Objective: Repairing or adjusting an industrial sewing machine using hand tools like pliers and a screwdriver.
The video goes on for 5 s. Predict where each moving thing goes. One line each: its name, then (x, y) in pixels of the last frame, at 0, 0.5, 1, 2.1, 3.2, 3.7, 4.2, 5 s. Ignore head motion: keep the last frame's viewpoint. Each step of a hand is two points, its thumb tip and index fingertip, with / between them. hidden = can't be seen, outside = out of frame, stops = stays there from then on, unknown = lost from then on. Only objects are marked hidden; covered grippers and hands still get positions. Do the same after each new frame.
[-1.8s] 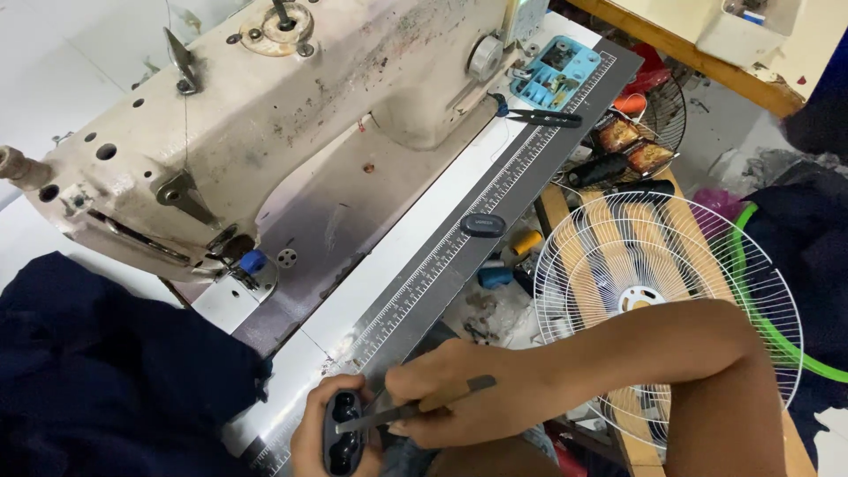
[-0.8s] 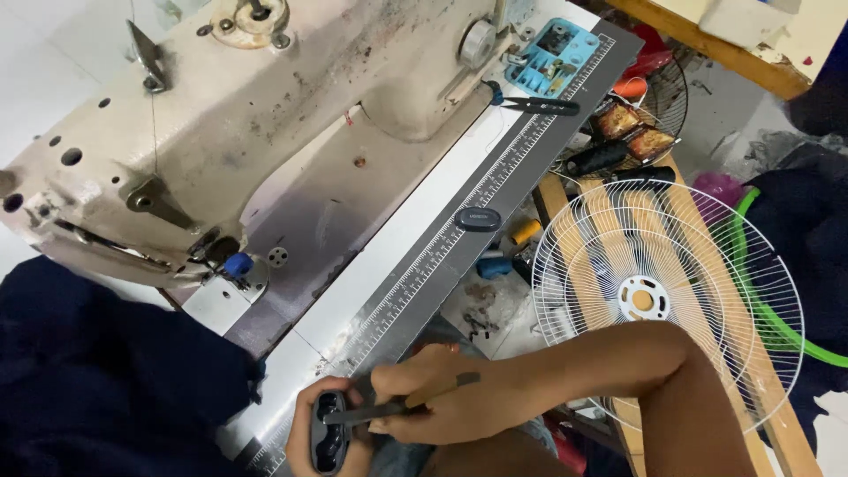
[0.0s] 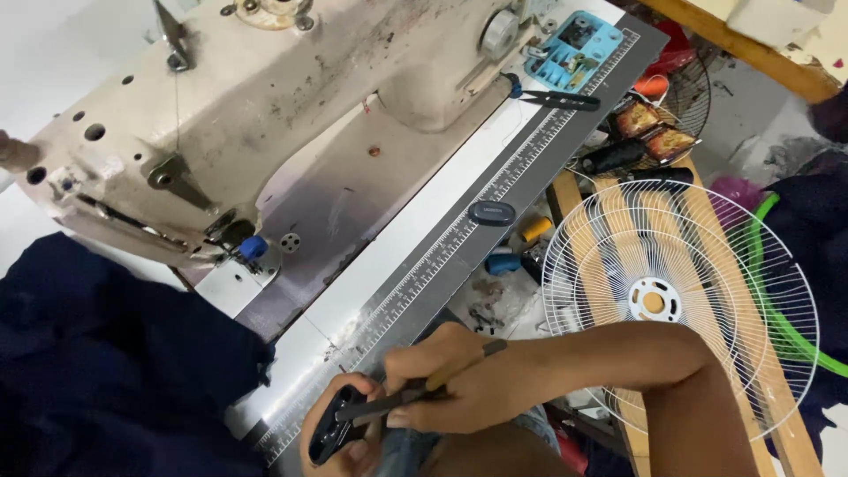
black earbud charging case: (337, 424) (340, 430) (318, 429) (315, 451) (333, 458) (329, 469) outside outside
metal pliers with yellowish handles: (408, 394) (387, 415) (385, 415) (392, 440) (388, 436) (382, 441) (385, 467) (446, 475)
left hand: (364, 436)/(373, 394) (380, 415)/(367, 392) (372, 412)/(339, 385) (348, 440)/(345, 400) (354, 469)/(342, 415) (351, 468)/(339, 424) (359, 461)/(338, 432) outside/(333, 438)
right hand: (396, 411)/(399, 407) (373, 430)/(396, 424) (364, 433)/(391, 414) (375, 458)/(376, 454) (347, 456)/(392, 471) (347, 466)/outside outside outside

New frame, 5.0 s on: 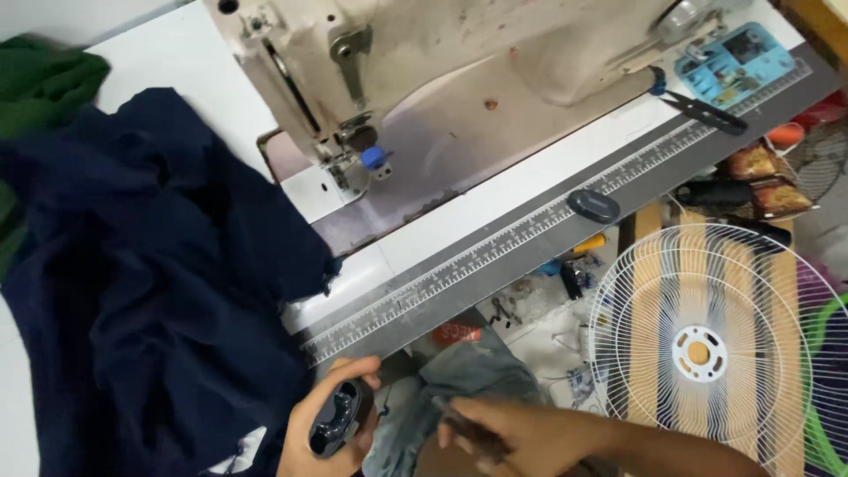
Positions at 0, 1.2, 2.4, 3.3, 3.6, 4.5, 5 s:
black earbud charging case: (339, 417) (350, 362) (360, 345) (349, 346) (341, 341) (338, 338) (336, 334)
metal pliers with yellowish handles: (477, 435) (418, 387) (400, 343) (390, 347) (389, 343) (390, 338) (395, 347)
left hand: (378, 427)/(381, 363) (377, 366)/(382, 325) (379, 356)/(365, 312) (366, 341)/(352, 311) (362, 339)/(350, 309) (357, 335)/(347, 305) (352, 333)/(343, 305)
right hand: (469, 470)/(443, 448) (452, 446)/(414, 408) (429, 354)/(400, 367) (424, 352)/(361, 339) (417, 361)/(362, 333) (372, 324)/(377, 353) (406, 371)/(370, 329)

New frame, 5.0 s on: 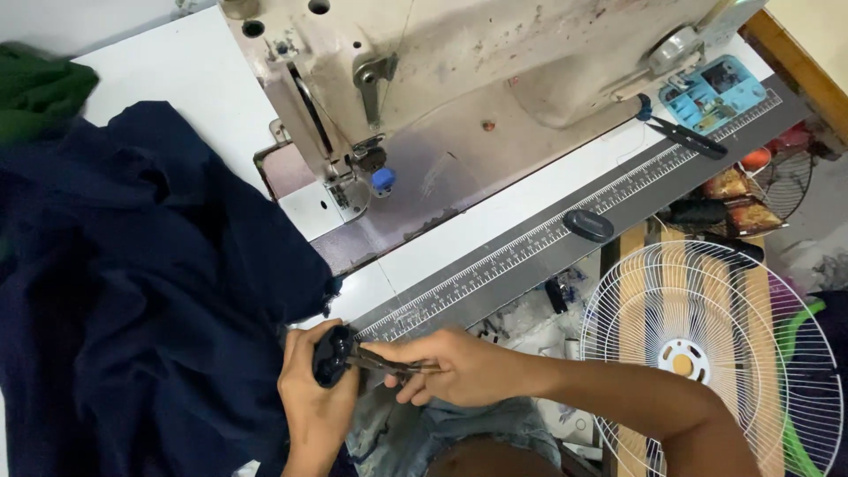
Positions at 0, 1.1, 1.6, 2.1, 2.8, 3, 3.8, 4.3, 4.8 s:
black earbud charging case: (333, 355) (324, 366) (321, 371) (324, 403) (345, 409) (342, 405) (331, 376) (326, 379) (314, 382)
metal pliers with yellowish handles: (395, 367) (381, 385) (437, 375) (415, 366) (398, 363) (396, 367) (380, 354) (385, 375) (378, 387)
left hand: (349, 353)/(339, 324) (350, 363)/(339, 336) (360, 365)/(343, 336) (316, 430)/(352, 355) (300, 404)/(377, 363) (371, 386)/(387, 376) (307, 388)/(295, 341) (303, 382)/(307, 342) (287, 388)/(305, 346)
right hand: (407, 392)/(369, 349) (397, 412)/(345, 370) (449, 397)/(420, 338) (432, 411)/(382, 400) (391, 393)/(353, 380) (406, 342)/(396, 323) (391, 368)/(407, 354) (381, 405)/(406, 394) (372, 425)/(397, 410)

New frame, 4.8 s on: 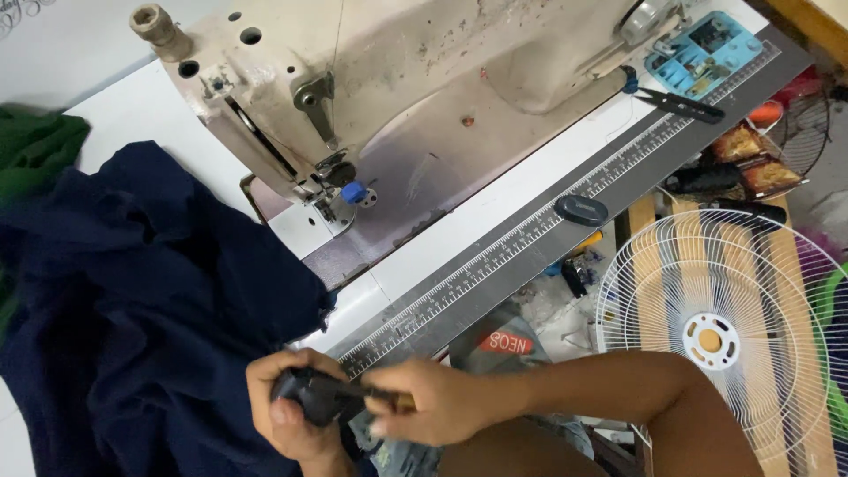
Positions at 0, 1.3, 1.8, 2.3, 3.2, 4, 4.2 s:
black earbud charging case: (310, 396) (297, 367) (294, 369) (285, 380) (275, 375) (231, 280) (242, 285)
metal pliers with yellowish handles: (375, 395) (345, 347) (339, 347) (329, 355) (329, 351) (285, 289) (292, 283)
left hand: (280, 405)/(300, 361) (257, 381)/(279, 347) (260, 381)/(273, 348) (256, 409)/(260, 364) (226, 381)/(257, 347) (180, 258)/(228, 256) (183, 277)/(218, 250)
right hand: (372, 433)/(396, 416) (369, 327)/(340, 326) (369, 328)/(346, 329) (363, 342)/(320, 332) (369, 358)/(356, 346) (319, 309)/(303, 294) (320, 308)/(312, 297)

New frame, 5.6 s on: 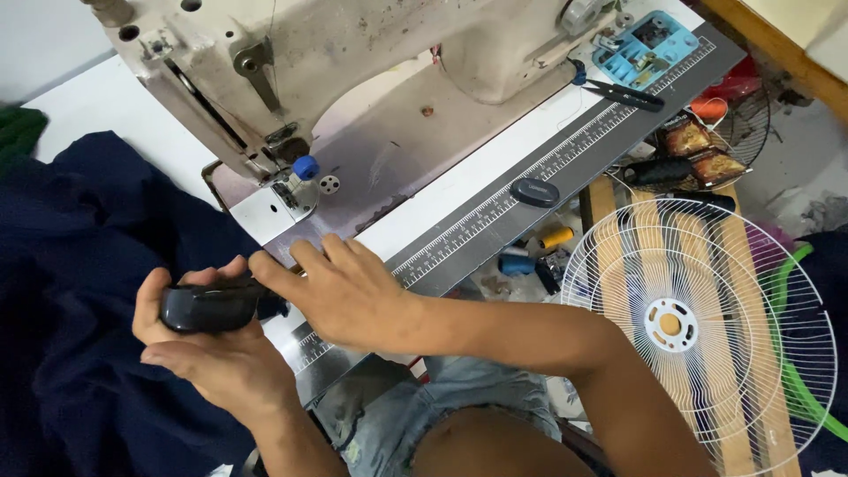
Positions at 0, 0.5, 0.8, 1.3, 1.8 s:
black earbud charging case: (208, 307) (206, 316) (208, 298) (190, 282) (234, 373)
metal pliers with yellowish handles: (265, 280) (266, 291) (266, 283) (251, 262) (333, 310)
left hand: (145, 361)/(161, 277) (160, 345)/(160, 296) (142, 311)/(176, 279) (139, 242)/(195, 249) (147, 363)/(239, 332)
right hand: (313, 279)/(259, 256) (315, 288)/(284, 277) (307, 272)/(282, 268) (284, 230)/(269, 239) (341, 329)/(345, 328)

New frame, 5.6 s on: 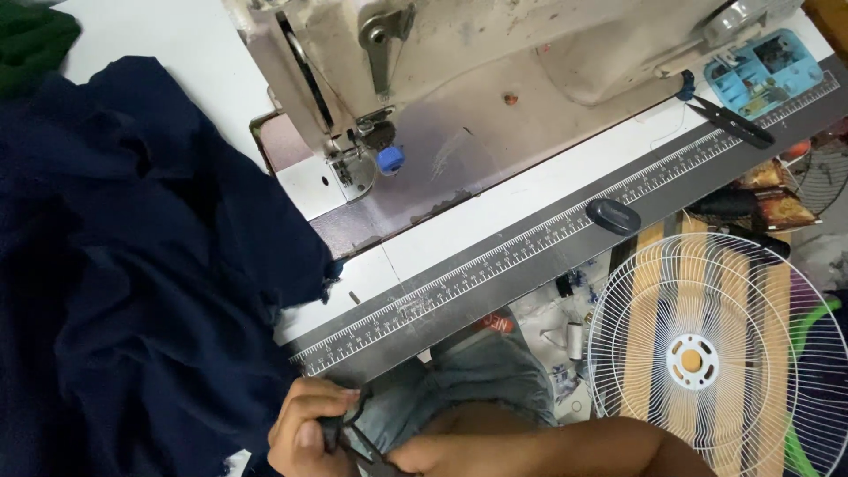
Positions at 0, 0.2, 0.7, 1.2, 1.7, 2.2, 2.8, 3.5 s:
black earbud charging case: (334, 427) (338, 441) (348, 449) (375, 462) (364, 445) (347, 461) (344, 468) (343, 460)
metal pliers with yellowish handles: (379, 464) (383, 471) (401, 465) (398, 476) (407, 471) outside outside outside
left hand: (304, 416)/(350, 409) (310, 428)/(354, 422) (333, 445)/(375, 436) (371, 446)/(393, 458) (341, 440)/(378, 428) outside/(338, 440) outside/(324, 447) outside/(328, 433)

